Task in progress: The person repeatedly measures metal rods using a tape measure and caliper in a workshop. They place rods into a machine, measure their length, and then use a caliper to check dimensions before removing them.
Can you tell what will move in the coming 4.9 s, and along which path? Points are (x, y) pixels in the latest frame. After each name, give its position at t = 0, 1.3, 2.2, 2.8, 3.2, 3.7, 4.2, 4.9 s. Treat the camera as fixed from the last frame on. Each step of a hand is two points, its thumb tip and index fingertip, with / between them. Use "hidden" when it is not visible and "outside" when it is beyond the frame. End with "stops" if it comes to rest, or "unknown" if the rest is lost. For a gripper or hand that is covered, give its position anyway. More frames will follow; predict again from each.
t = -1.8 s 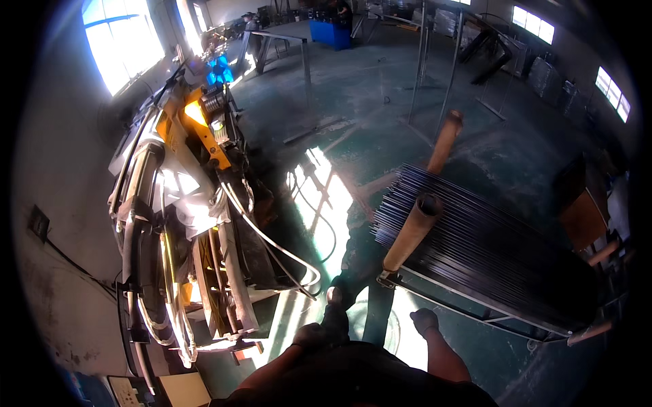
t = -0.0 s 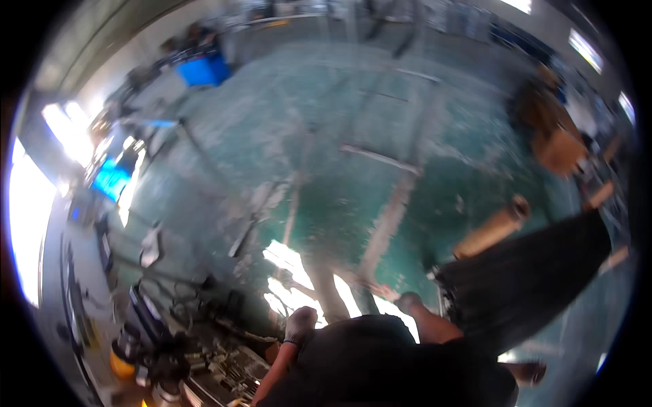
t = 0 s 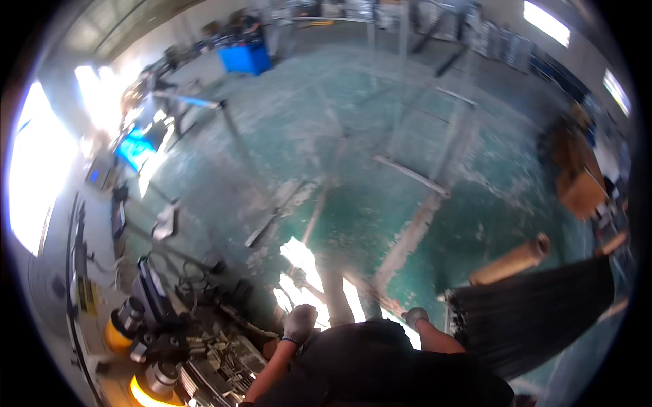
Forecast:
tape measure: hidden hidden hidden (217, 394) (208, 365) (211, 359) (214, 405) outside
left hand: (315, 315)/(313, 316) (226, 348)/(225, 348) outside (220, 388)/(212, 395) (210, 356)/(193, 357) (209, 350)/(205, 355) (242, 404)/(239, 406) outside
right hand: (397, 312)/(406, 313) (230, 285)/(236, 283) outside/(167, 406) (207, 388)/(204, 385) (211, 367)/(211, 364) (210, 358)/(211, 352) (137, 294)/(143, 295) (141, 310)/(140, 310)

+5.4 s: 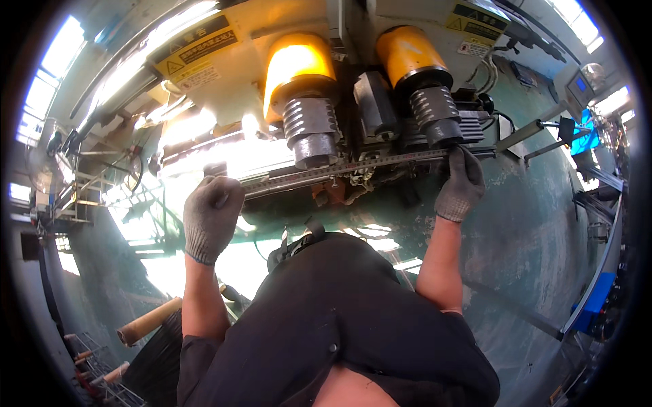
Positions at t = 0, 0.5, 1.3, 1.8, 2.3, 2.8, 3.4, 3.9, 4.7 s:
tape measure: (226, 193) (223, 189) (226, 191) (213, 191) (213, 192) (267, 209) (256, 160) (293, 213) (439, 211)
left hand: (237, 190)/(237, 189) (237, 186)/(237, 185) (239, 190)/(240, 189) (229, 190)/(228, 191) (228, 191)/(226, 191) (276, 211)/(273, 203) (272, 162)/(264, 150) (304, 219)/(306, 193) (456, 219)/(452, 192)
right hand: (457, 148)/(457, 147) (460, 148)/(458, 146) (460, 148)/(458, 147) (461, 147)/(458, 148) (462, 147)/(458, 147) (397, 186)/(399, 182) (361, 222)/(363, 218) (358, 233)/(357, 227) (447, 217)/(445, 210)

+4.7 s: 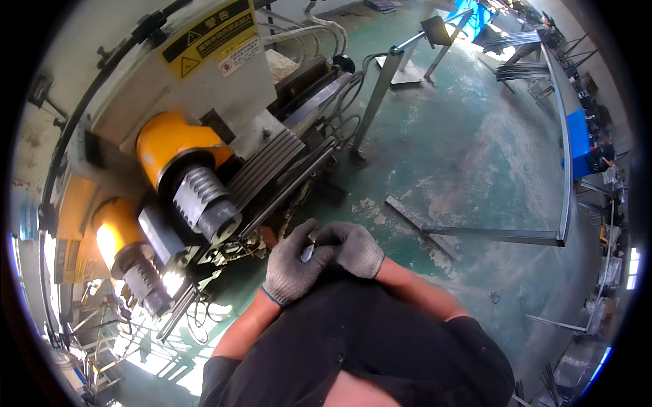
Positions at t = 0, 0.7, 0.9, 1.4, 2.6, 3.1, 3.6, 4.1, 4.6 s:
tape measure: (308, 252) (287, 229) (286, 216) (259, 229) (258, 222) (259, 221) (259, 221) (259, 221) (251, 216)
left hand: (328, 251)/(311, 222) (295, 210)/(293, 212) (292, 202)/(290, 203) (266, 214)/(262, 221) (263, 203)/(257, 211) (262, 203)/(257, 211) (260, 203)/(255, 210) (259, 204)/(255, 211) (253, 210)/(247, 218)
right hand: (321, 251)/(318, 242) (459, 76)/(449, 78) (397, 93)/(390, 108) (409, 59)/(406, 67) (407, 62)/(400, 70) (408, 62)/(401, 69) (410, 62)/(401, 69) (410, 64)/(405, 69) (403, 67)/(394, 75)

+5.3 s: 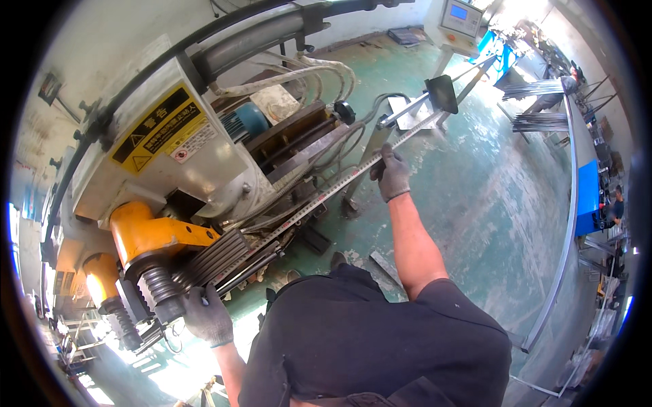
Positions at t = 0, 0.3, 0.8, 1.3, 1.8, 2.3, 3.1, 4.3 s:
tape measure: (203, 297) (208, 302) (232, 267) (215, 244) (222, 245) (218, 249) hidden hidden
metal hex key: hidden hidden hidden hidden hidden (187, 6) (431, 202) (484, 148)
left hand: (208, 287)/(205, 294) (214, 290)/(211, 294) (239, 256)/(229, 254) (230, 239)/(225, 239) (231, 237)/(225, 236) (222, 240)/(213, 236) (306, 211)/(284, 188) (439, 107)/(425, 95)
right hand: (387, 144)/(375, 154) (392, 144)/(380, 154) (275, 219)/(281, 230) (223, 178)/(229, 178) (164, 65)/(173, 53) outside/(220, 1) (448, 200)/(445, 200) (479, 127)/(477, 132)

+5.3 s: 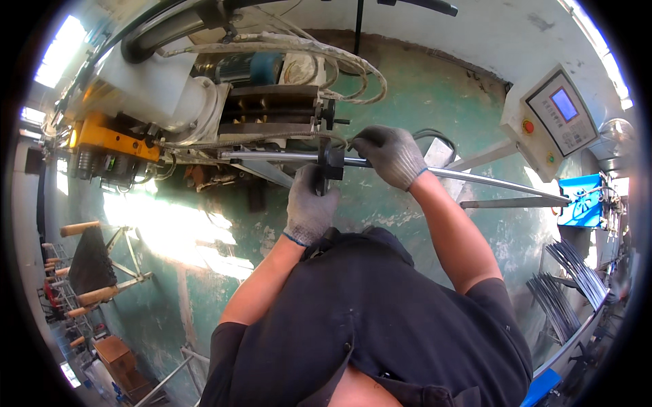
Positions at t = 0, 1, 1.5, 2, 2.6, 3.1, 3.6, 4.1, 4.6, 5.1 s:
left hand: (333, 187)/(326, 171) (334, 193)/(326, 177) (335, 190)/(325, 175) (326, 195)/(325, 178) (326, 195)/(323, 176) (324, 197)/(322, 176) (319, 198)/(319, 172) (319, 195)/(318, 178) (316, 196)/(313, 177) (315, 197)/(312, 177)
right hand: (358, 142)/(361, 141) (342, 153)/(346, 150) (341, 151)/(347, 150) (338, 155)/(343, 154) (331, 151)/(342, 153) (329, 153)/(337, 153) (325, 156)/(326, 152) (324, 153)/(332, 151) (320, 153)/(327, 152) (318, 153)/(324, 151)

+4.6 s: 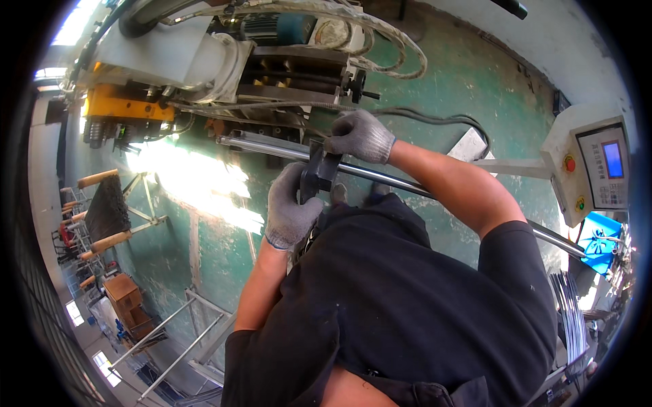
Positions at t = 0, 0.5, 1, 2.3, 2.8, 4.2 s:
black metal stop block: (320, 170) (321, 173) (324, 175) (305, 193) (283, 181) hidden
left hand: (314, 197)/(314, 175) (312, 198)/(313, 175) (311, 199)/(313, 173) (311, 192)/(313, 175) (322, 191)/(322, 167) (167, 203)/(161, 194)
right hand: (328, 146)/(338, 143) (325, 147)/(334, 143) (324, 146)/(336, 143) (344, 138)/(350, 137) (374, 153)/(380, 153) (206, 151)/(203, 137)

